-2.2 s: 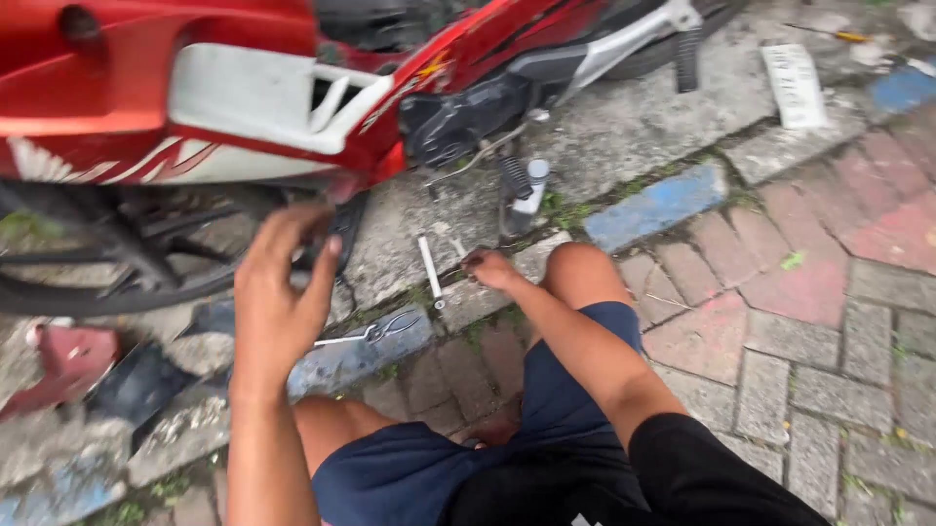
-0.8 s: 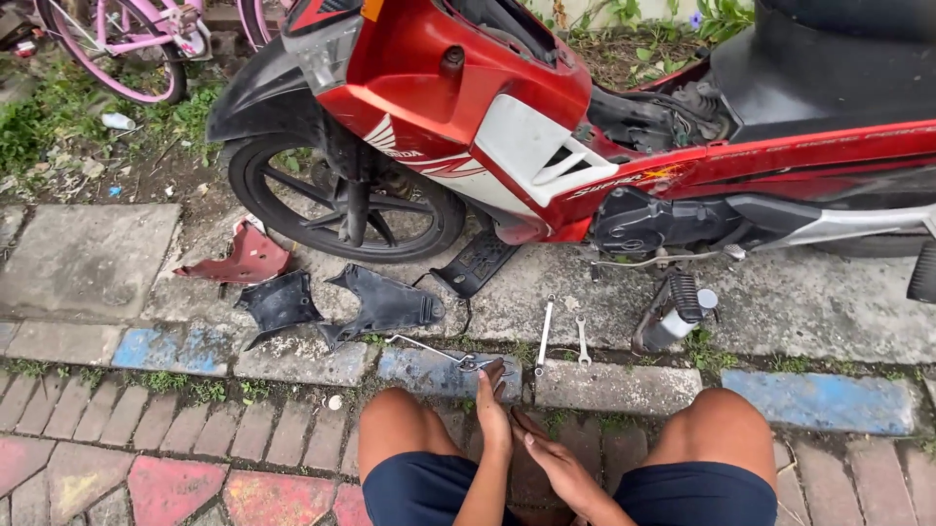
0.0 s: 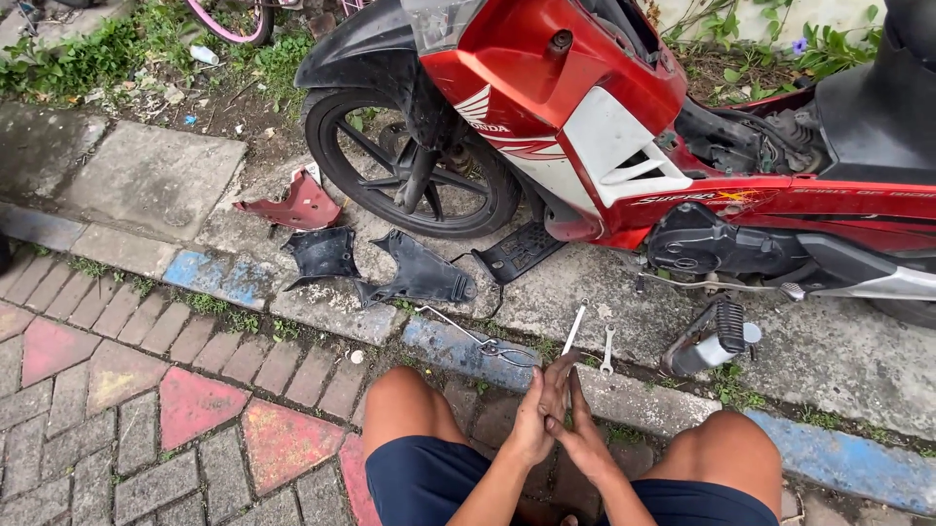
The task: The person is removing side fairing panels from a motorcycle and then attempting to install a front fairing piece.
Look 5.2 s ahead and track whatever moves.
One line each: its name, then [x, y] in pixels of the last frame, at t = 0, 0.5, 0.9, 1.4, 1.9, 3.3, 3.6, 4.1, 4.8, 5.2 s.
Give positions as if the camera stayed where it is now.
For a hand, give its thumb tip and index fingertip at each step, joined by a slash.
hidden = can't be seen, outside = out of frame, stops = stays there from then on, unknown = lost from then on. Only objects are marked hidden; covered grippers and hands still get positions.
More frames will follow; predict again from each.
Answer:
left hand: [534, 371]/[572, 350] [506, 378]/[554, 349] [495, 356]/[548, 341] [489, 347]/[531, 337] [526, 282]/[521, 273] [577, 162]/[492, 145] [578, 162]/[490, 142] [580, 162]/[490, 143] [583, 164]/[486, 147] [583, 165]/[484, 148]
right hand: [548, 422]/[575, 371] [546, 419]/[603, 342] [524, 436]/[541, 367] [583, 410]/[606, 372] [588, 428]/[596, 417] [588, 430]/[595, 419] [587, 429]/[596, 417] [587, 433]/[594, 421] [586, 445]/[598, 429] [585, 447]/[597, 431]

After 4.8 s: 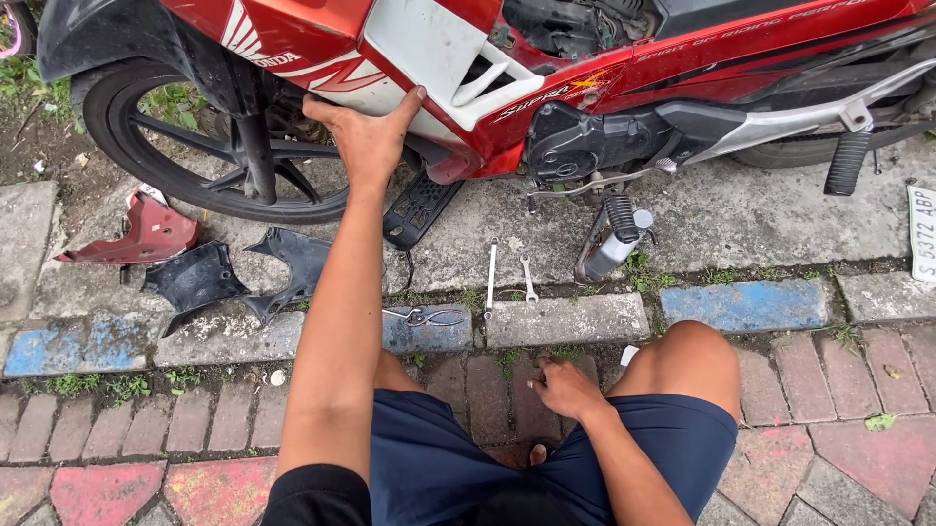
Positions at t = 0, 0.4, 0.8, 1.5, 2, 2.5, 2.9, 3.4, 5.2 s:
left hand: [419, 89]/[306, 100] [420, 90]/[304, 101] [420, 93]/[335, 91] [422, 37]/outside [425, 44]/outside [421, 45]/outside [418, 44]/outside [500, 352]/[494, 320] outside
right hand: [529, 383]/[536, 363] [528, 385]/[537, 364] [526, 385]/[534, 363] [522, 388]/[528, 363] [521, 385]/[526, 372] [517, 381]/[524, 368] [519, 386]/[526, 371] [520, 339]/[516, 322] outside

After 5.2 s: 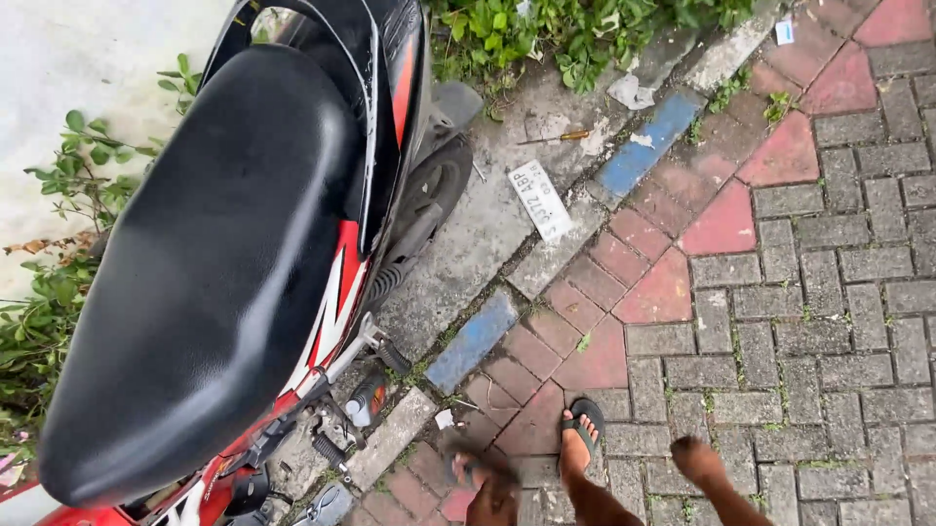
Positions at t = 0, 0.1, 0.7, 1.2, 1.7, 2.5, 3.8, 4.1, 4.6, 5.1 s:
silver combination wrench: [478, 171] [478, 171] [478, 171] [478, 171] [468, 174] [504, 182] outside outside outside outside
orange-handled screwdriver: [560, 137] [560, 137] [560, 137] [560, 137] [556, 137] [586, 171] outside outside [326, 505] outside
left hand: [508, 498]/[511, 494] [520, 480]/[522, 466] [494, 59]/[500, 45] [529, 171]/[522, 175] [477, 190]/[471, 188] [513, 195]/[504, 195] outside outside outside outside
right hand: [673, 448]/[675, 464] [690, 413]/[694, 427] [580, 239]/[575, 247] [606, 120]/[604, 127] [570, 143]/[572, 136] [597, 182]/[602, 184] outside outside outside/[334, 500] outside

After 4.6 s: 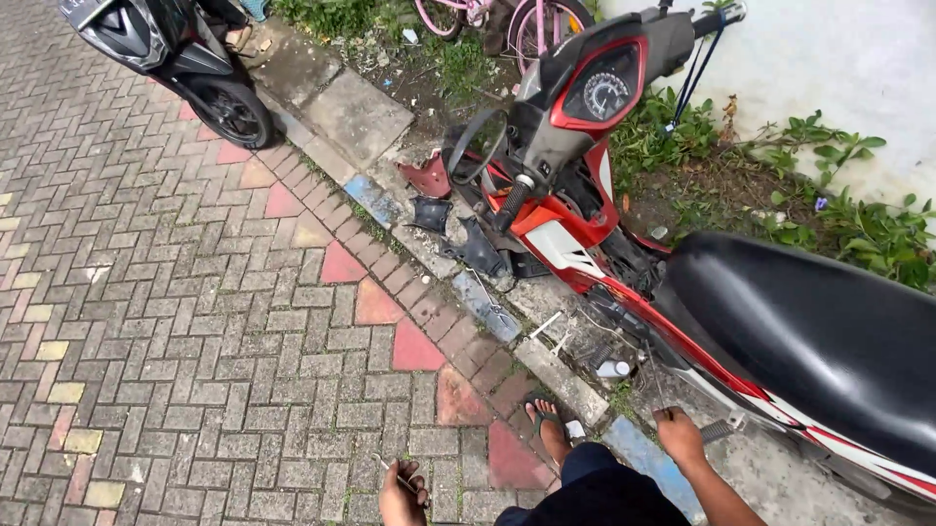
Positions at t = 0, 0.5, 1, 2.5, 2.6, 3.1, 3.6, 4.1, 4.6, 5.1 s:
red front fairing panel: [427, 177] [427, 177] [427, 177] [427, 177] [427, 177] [427, 177] [427, 177] [428, 173] [420, 158] [366, 137]
silver combination wrench: [399, 478] [350, 393] [201, 287] [274, 80] [277, 66] [310, 113] [364, 164] [401, 171] [385, 147] [330, 122]
orange-handled screwdriver: [665, 408] [414, 327] [286, 268] [340, 135] [349, 131] [361, 171] [428, 242] [458, 236] [447, 211] [444, 218]
left hand: [397, 458]/[408, 458] [357, 384]/[361, 386] [219, 288]/[219, 285] [287, 81]/[283, 86] [288, 72]/[283, 77] [313, 119]/[319, 126] [366, 173]/[365, 177] [407, 168]/[407, 175] [398, 149]/[392, 155] [340, 131]/[336, 134]
right hand: [652, 399]/[658, 407] [417, 323]/[421, 324] [269, 256]/[280, 261] [311, 100]/[319, 109] [313, 96]/[320, 106] [339, 128]/[344, 137] [414, 215]/[417, 221] [439, 213]/[448, 210] [417, 184]/[429, 179] [355, 148]/[366, 132]

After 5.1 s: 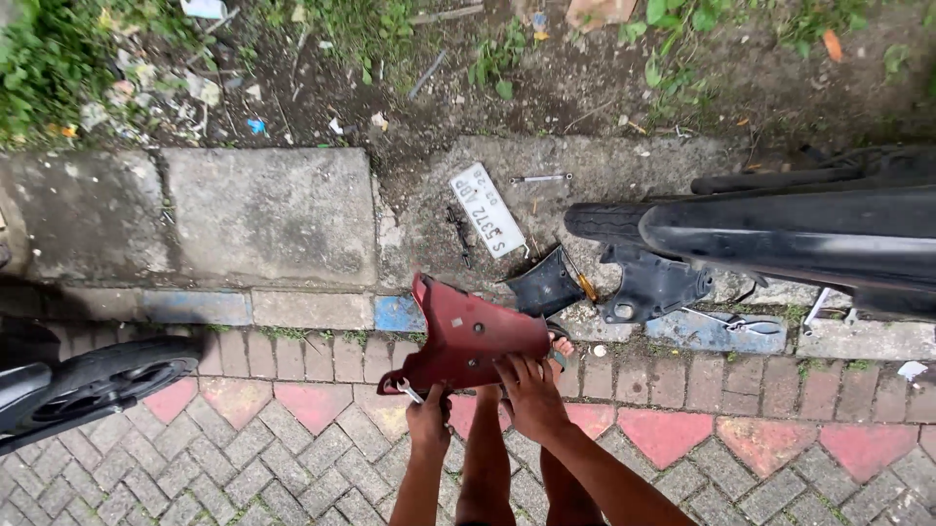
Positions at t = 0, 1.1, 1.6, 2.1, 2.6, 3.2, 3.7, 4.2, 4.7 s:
red front fairing panel: [471, 340] [705, 89] outside hidden hidden hidden outside outside hidden
silver combination wrench: [414, 394] outside outside hidden outside outside outside hidden outside
left hand: [437, 384]/[438, 394] [43, 331]/[113, 335] outside/[6, 11] unknown
right hand: [504, 395]/[496, 358] [637, 262]/[657, 216] [707, 357]/[754, 206] unknown

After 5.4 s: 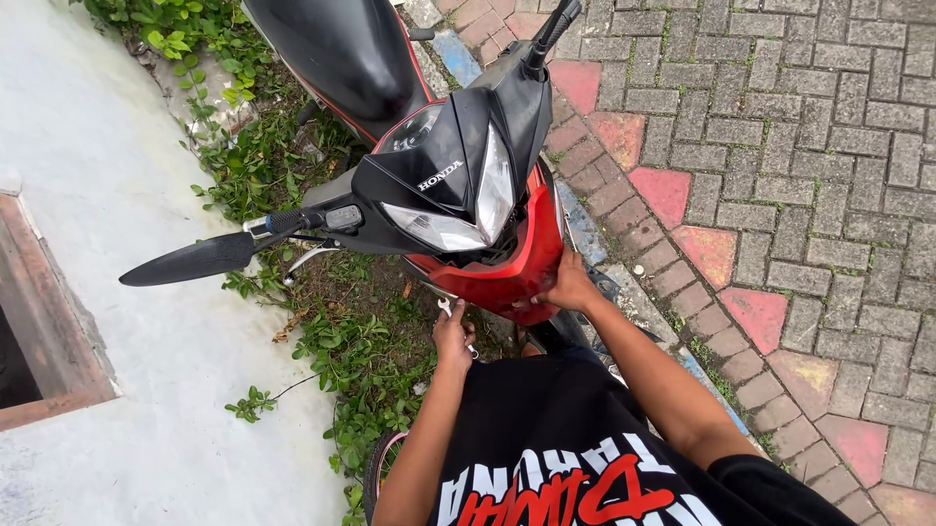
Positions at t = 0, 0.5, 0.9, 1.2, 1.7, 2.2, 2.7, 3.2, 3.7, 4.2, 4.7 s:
red front fairing panel: [515, 273] [493, 259] [497, 254] [499, 250] [498, 248] [499, 251] [486, 241] stops
silver combination wrench: [455, 321] [430, 302] [435, 295] [443, 306] [435, 351] [444, 343] [479, 347] [520, 379] [450, 458] [574, 478] [618, 458]
left hand: [461, 302]/[460, 303] [433, 280]/[428, 272] [437, 275]/[431, 267] [447, 285]/[444, 275] [436, 332]/[438, 324] [436, 323]/[448, 311] [482, 327]/[484, 324] [541, 376]/[534, 392] [473, 445]/[470, 461] [595, 478]/[589, 491] [620, 466]/[621, 464]
right hand: [530, 302]/[563, 244] [512, 259]/[535, 219] [515, 282]/[547, 250] [520, 279]/[553, 253] [516, 277]/[548, 271] [528, 283]/[551, 285] [615, 358]/[620, 360] outside outside outside outside

